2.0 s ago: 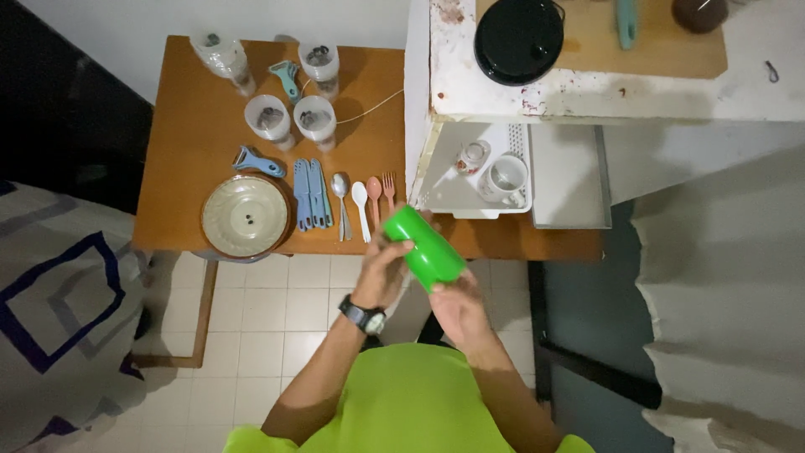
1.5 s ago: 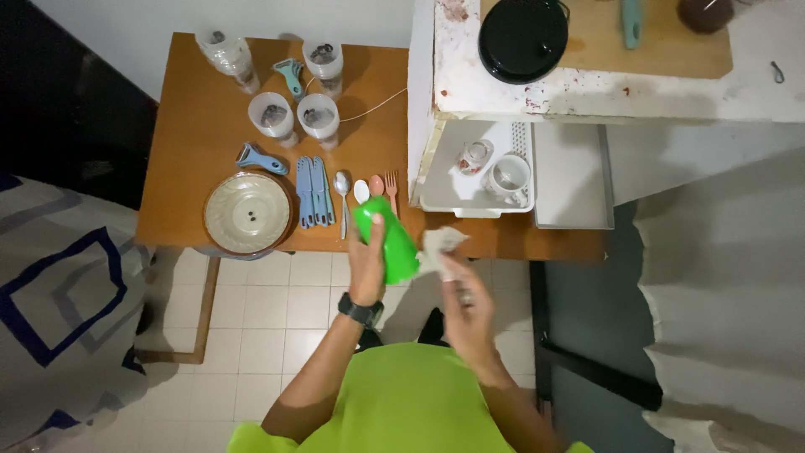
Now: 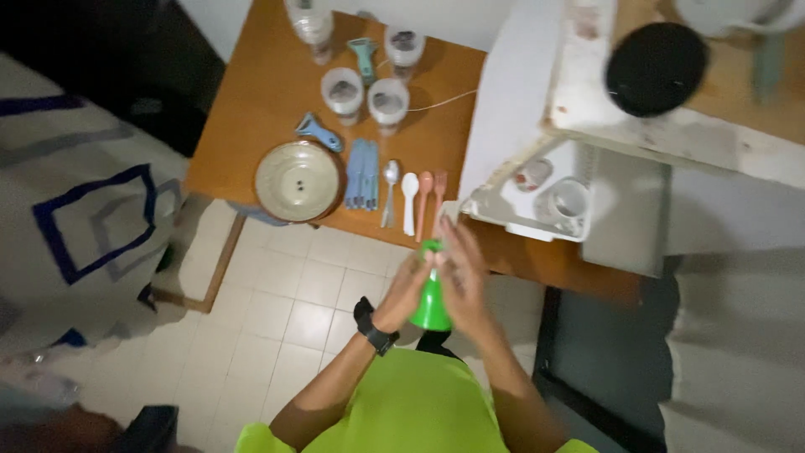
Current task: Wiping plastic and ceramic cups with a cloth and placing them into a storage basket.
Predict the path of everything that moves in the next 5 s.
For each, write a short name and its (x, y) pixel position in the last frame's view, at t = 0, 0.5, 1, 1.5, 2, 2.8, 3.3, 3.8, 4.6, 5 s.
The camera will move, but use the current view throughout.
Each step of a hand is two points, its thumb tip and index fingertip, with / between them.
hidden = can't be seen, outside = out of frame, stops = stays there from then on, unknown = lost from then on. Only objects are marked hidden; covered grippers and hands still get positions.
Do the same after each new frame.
green plastic cup: (431, 289) (338, 277) (273, 252) (376, 252) (563, 249) (571, 199) (542, 214) (540, 190) stops
small grey cloth: (447, 219) (375, 237) (317, 169) (291, 169) stops
white plastic basket: (533, 190) (533, 190) (533, 190) (533, 190) (533, 190) (527, 223) (530, 229) (529, 229) (534, 203) (511, 217)
left hand: (431, 255)/(438, 244) (322, 247)/(347, 258) (264, 233)/(267, 234) (386, 245)/(383, 231) (500, 214)/(496, 221) (500, 257)/(497, 248) (503, 268)/(503, 265) (501, 265)/(497, 256) (505, 222)/(508, 218) (374, 239)/(380, 240)
right hand: (434, 260)/(439, 227) (349, 225)/(354, 238) (313, 161)/(316, 166) (370, 261)/(393, 213) (551, 258)/(592, 240) (557, 211)/(605, 185) (533, 227)/(563, 197) (546, 232)/(577, 206) (520, 278)/(522, 264) (417, 252)/(415, 240)

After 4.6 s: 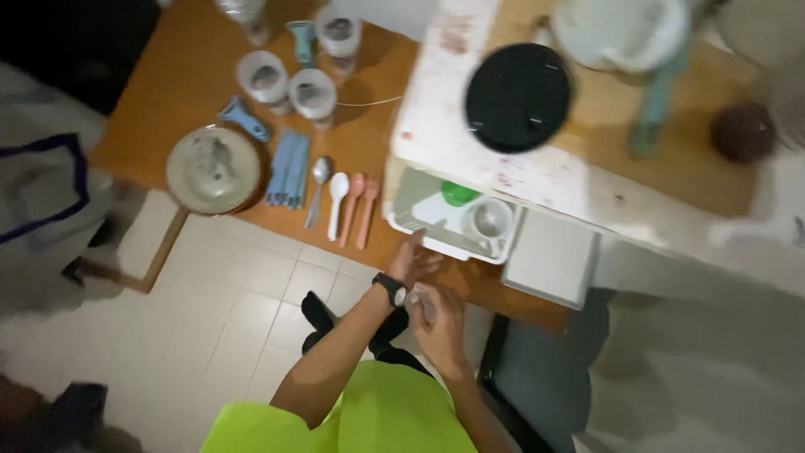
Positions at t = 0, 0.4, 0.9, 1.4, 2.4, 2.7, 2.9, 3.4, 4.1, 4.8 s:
clear printed plastic cup: (264, 78) (264, 78) (264, 78) (264, 78) (264, 78) (264, 78) (251, 67) (256, 67) (120, 119) (116, 145)
white plastic basket: (453, 215) (426, 213) stops
left hand: (420, 234)/(427, 229) (284, 245)/(292, 246) (149, 186)/(144, 181) (178, 195)/(172, 184) (231, 166)/(227, 159) (213, 88)/(212, 80) (214, 70)/(230, 68) (213, 66)/(232, 70) (89, 101)/(65, 96) (95, 130)/(59, 118)
right hand: (416, 299)/(419, 284) (313, 266)/(310, 254) (231, 175)/(237, 172) (254, 191)/(261, 185) (266, 154)/(272, 152) (214, 68)/(220, 52) (224, 70)/(227, 58) (212, 51)/(212, 44) (139, 131)/(149, 110) (179, 145)/(180, 140)

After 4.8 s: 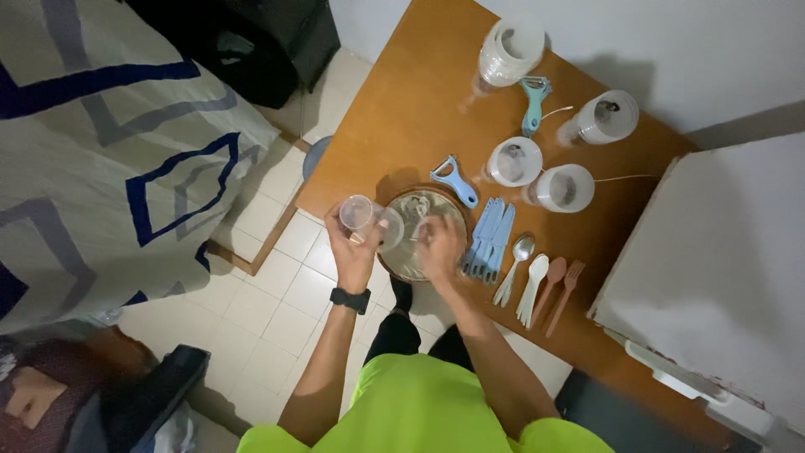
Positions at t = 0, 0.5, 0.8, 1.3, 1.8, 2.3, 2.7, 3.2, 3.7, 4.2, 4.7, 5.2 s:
small grey cloth: (421, 221) (469, 272) (542, 360) (652, 433) (644, 437) (625, 424) outside outside (678, 444) (688, 438) outside outside
clear printed plastic cup: (372, 221) (458, 309) (500, 346) outside (610, 442) (591, 431) outside outside outside outside outside outside
left hand: (384, 224)/(348, 203) (467, 287)/(468, 264) (519, 335)/(515, 321) outside/(654, 435) outside/(651, 428) (618, 438)/(604, 406) outside outside outside outside outside/(717, 446) outside
right hand: (424, 225)/(427, 221) (479, 314)/(480, 307) (542, 424)/(545, 417) outside outside outside/(640, 442) outside outside outside outside outside outside

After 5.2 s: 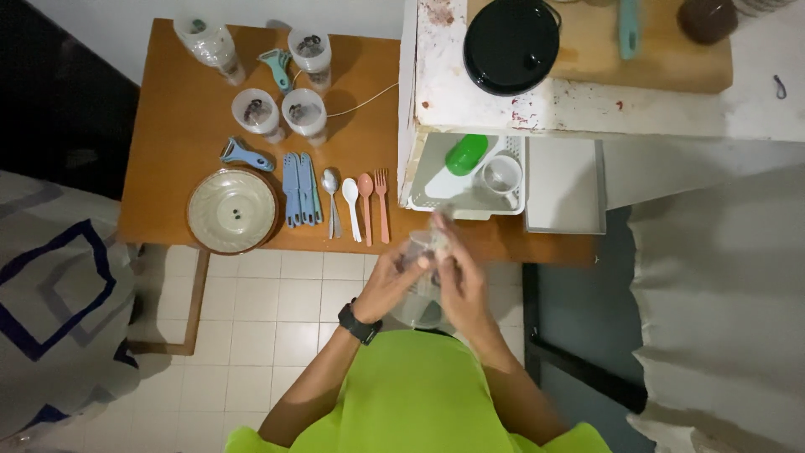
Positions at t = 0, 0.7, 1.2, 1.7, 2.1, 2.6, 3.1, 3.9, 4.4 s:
small grey cloth: (439, 235) (448, 242) (438, 229) (432, 257) (442, 242) (433, 253) (448, 240) (390, 233) (396, 228)
clear printed plastic cup: (423, 282) (420, 266) (423, 290) (407, 259) (411, 258) (409, 257) (418, 265) (401, 248) (416, 253)
left hand: (427, 264)/(435, 243) (400, 241)/(411, 224) (429, 266)/(441, 257) (395, 242)/(400, 215) (413, 247)/(413, 226) (397, 242)/(399, 227) (425, 263)/(420, 230) (377, 227)/(388, 220) (399, 240)/(390, 208)
right hand: (438, 254)/(439, 222) (452, 257)/(441, 246) (442, 247)/(432, 230) (434, 269)/(426, 247) (425, 276)/(432, 237) (433, 268)/(433, 242) (452, 241)/(441, 224) (400, 282)/(403, 253) (410, 263)/(409, 239)

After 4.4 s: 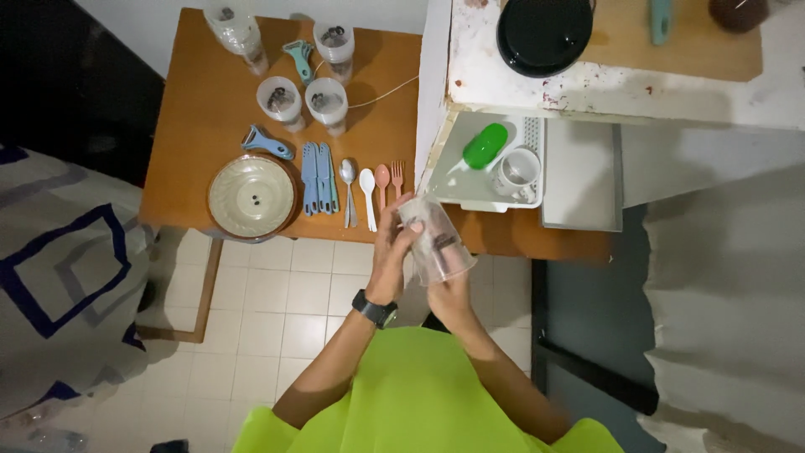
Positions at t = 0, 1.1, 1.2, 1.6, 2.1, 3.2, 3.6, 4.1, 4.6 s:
small grey cloth: (414, 216) (434, 230) (428, 224) (431, 226) (433, 221) (425, 222) (454, 245) (479, 250) (453, 235)
clear printed plastic cup: (434, 240) (448, 254) (447, 249) (447, 249) (448, 244) (444, 245) (449, 240) (400, 219) (427, 242)
left hand: (419, 227)/(410, 196) (444, 240)/(439, 224) (435, 237)/(428, 213) (439, 236)/(432, 222) (439, 240)/(430, 215) (432, 236)/(427, 213) (425, 240)/(422, 210) (410, 222)/(391, 195) (449, 249)/(415, 207)
right hand: (427, 251)/(427, 228) (442, 289)/(442, 248) (438, 290)/(439, 255) (434, 270)/(437, 234) (427, 294)/(434, 237) (421, 292)/(428, 248) (473, 285)/(461, 243) (473, 274)/(475, 260) (460, 230)/(438, 224)

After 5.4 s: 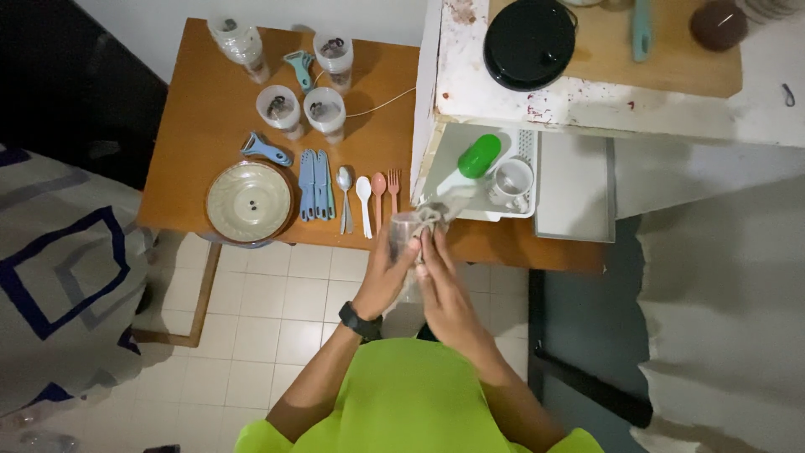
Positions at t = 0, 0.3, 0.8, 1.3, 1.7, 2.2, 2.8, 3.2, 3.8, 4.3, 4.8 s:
small grey cloth: (436, 216) (423, 238) (453, 250) (439, 264) (373, 243) (302, 247) (247, 191) stops
clear printed plastic cup: (407, 257) (420, 295) (424, 299) (419, 278) (377, 299) (263, 280) (226, 252) (334, 247) (495, 225) (512, 187) (460, 192)
white plastic basket: (481, 171) (481, 171) (481, 171) (481, 171) (481, 171) (481, 171) (481, 171) (481, 171) (481, 171) (482, 184) (482, 199)
left hand: (415, 243)/(410, 213) (426, 273)/(436, 253) (427, 273)/(435, 259) (401, 264)/(409, 246) (368, 281)/(371, 260) (248, 266)/(264, 263) (238, 244)/(219, 234) (336, 272)/(319, 224) (451, 196)/(460, 197) (452, 213)/(460, 207) (451, 246)/(455, 244)
right hand: (417, 268)/(424, 229) (434, 244)/(428, 246) (456, 244)/(449, 252) (445, 260)/(424, 253) (377, 255)/(368, 229) (271, 207)/(280, 226) (242, 196)/(252, 198) (322, 248)/(340, 220) (491, 234)/(525, 206) (488, 209)/(517, 174) (449, 205)/(469, 172)

